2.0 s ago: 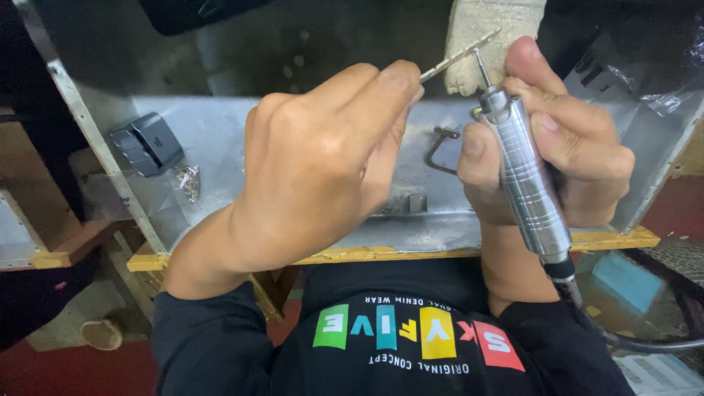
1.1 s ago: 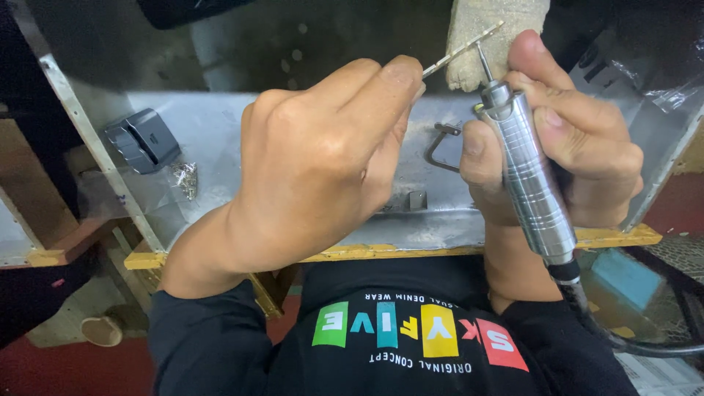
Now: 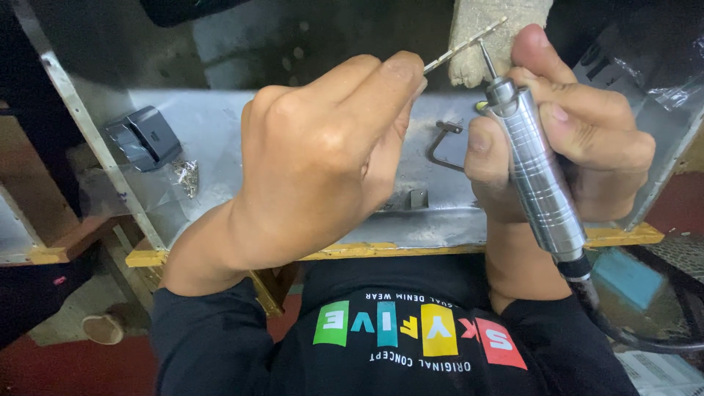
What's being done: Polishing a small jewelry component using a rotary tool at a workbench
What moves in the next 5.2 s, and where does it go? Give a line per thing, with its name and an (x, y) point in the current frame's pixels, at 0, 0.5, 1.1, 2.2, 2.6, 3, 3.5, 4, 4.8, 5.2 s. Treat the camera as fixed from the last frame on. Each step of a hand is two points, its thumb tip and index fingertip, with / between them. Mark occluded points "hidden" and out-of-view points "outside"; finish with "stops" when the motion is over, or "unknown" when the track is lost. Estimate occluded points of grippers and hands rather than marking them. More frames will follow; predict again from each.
thin metal jewelry strip: (460, 48) (461, 47) (463, 48) (467, 48) (471, 47) (467, 46) (469, 46) stops
left hand: (380, 95)/(399, 97) (375, 96)/(399, 94) (405, 89)/(413, 90) (387, 98)/(396, 112) (381, 95)/(396, 112) (386, 93)/(397, 112) (379, 97)/(400, 104) (403, 86)/(420, 80) (395, 89)/(403, 112) (393, 95)/(405, 109)
right hand: (479, 121)/(562, 119) (476, 120)/(554, 116) (483, 131)/(568, 118) (473, 129)/(555, 120) (475, 126)/(558, 119) (473, 130)/(557, 120) (475, 128)/(558, 121) (480, 138)/(564, 126) (476, 132)/(555, 122) (472, 136)/(552, 118)

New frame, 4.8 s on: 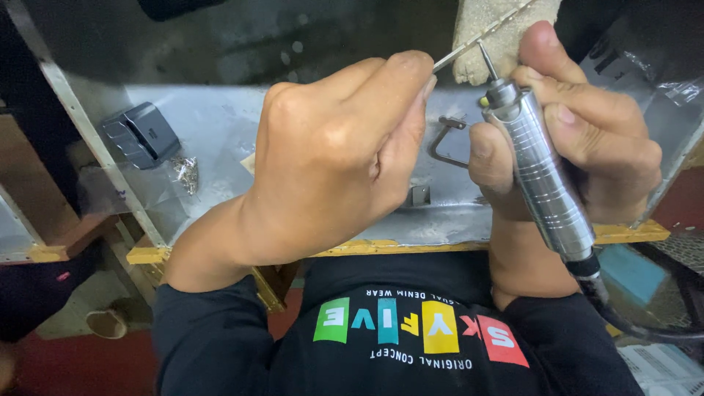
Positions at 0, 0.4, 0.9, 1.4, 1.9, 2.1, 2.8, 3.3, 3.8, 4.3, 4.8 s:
silver rotary tool handpiece: (544, 171) (543, 170) (545, 172) (559, 174) (530, 172) (529, 170) (529, 170) (537, 173) (539, 173) (559, 181) (553, 182)
left hand: (396, 87)/(403, 111) (393, 93)/(406, 108) (387, 93)/(405, 109) (416, 79)/(430, 72) (425, 78)/(409, 103) (424, 78)/(402, 106) (424, 75)/(397, 112) (419, 75)/(398, 111) (422, 77)/(397, 110) (426, 78)/(419, 93) (422, 67)/(422, 73)
right hand: (479, 132)/(562, 122) (475, 135)/(559, 118) (479, 133)/(565, 126) (490, 133)/(578, 123) (477, 142)/(555, 128) (476, 139)/(548, 129) (473, 137)/(550, 127) (473, 134)/(556, 126) (474, 132)/(556, 127) (500, 147)/(578, 132) (493, 150)/(570, 130)

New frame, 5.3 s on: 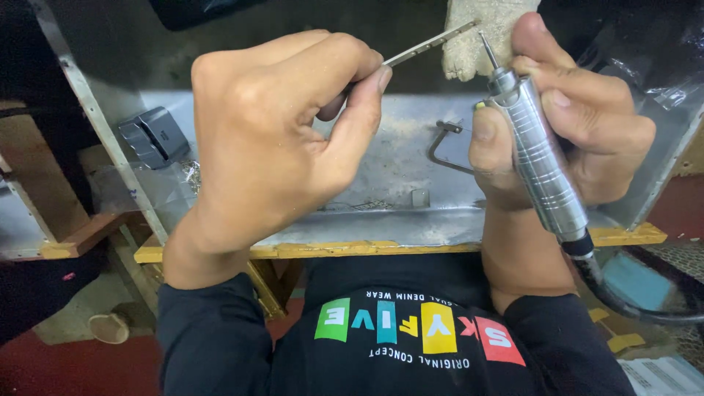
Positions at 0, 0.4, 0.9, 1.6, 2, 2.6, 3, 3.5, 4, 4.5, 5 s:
right hand: (480, 117)/(560, 106) (475, 111)/(556, 98) (478, 99)/(557, 99) (477, 95)/(552, 96) (479, 99)/(557, 96) (476, 101)/(555, 95) (478, 101)/(556, 98) (475, 115)/(548, 109) (473, 108)/(553, 109) stops

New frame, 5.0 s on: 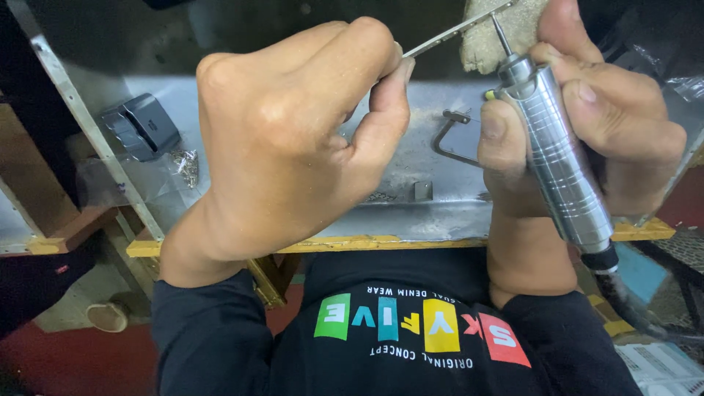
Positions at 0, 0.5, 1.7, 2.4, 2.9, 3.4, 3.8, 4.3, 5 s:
silver rotary tool handpiece: (557, 154) (560, 156) (560, 153) (554, 155) (553, 168) (555, 165) (557, 161) stops
left hand: (374, 58)/(364, 98) (373, 58)/(364, 101) (378, 60)/(367, 96) (380, 60)/(367, 99) (393, 77)/(376, 105) (381, 75)/(383, 102) (373, 68)/(382, 97) stops
right hand: (491, 105)/(587, 106) (497, 101)/(587, 107) (492, 107)/(586, 102) (489, 105)/(583, 101) (492, 130)/(583, 116) (487, 126)/(581, 115) (487, 116)/(580, 115) stops

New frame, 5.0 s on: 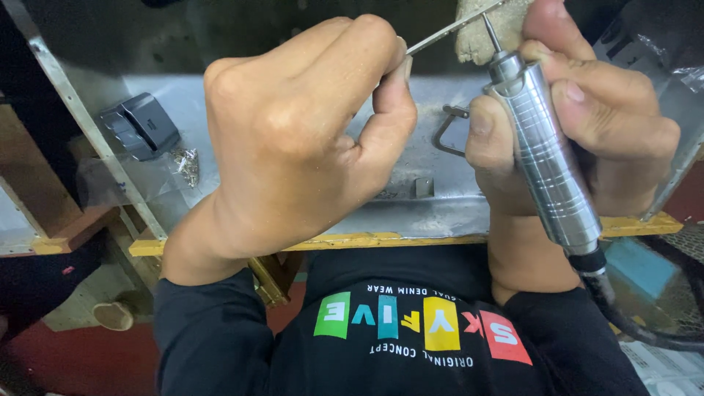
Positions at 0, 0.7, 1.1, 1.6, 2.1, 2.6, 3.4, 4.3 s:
left hand: (365, 68)/(374, 95) (364, 67)/(373, 97) (362, 69)/(371, 100) (364, 69)/(371, 98) (375, 80)/(366, 101) (377, 79)/(363, 95) (391, 68)/(382, 95) (383, 66)/(389, 91)

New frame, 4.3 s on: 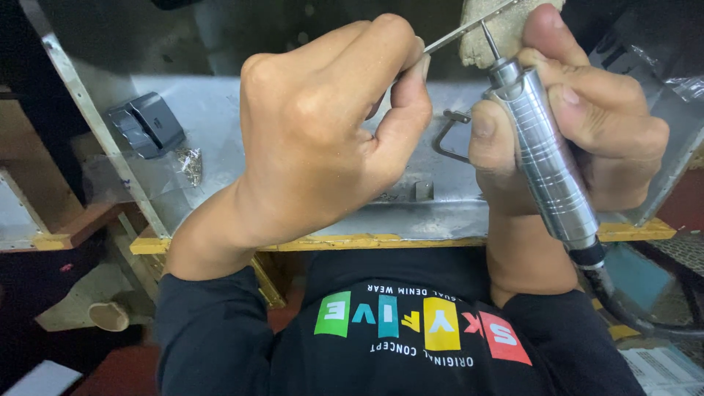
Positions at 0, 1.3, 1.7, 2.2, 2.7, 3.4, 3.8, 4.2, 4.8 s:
right hand: (486, 106)/(572, 106) (485, 114)/(572, 110) (488, 110)/(574, 112) (492, 119)/(580, 108) (490, 122)/(574, 116) (481, 122)/(570, 112) (485, 112)/(571, 111) (486, 113)/(568, 113) (480, 112)/(570, 113)

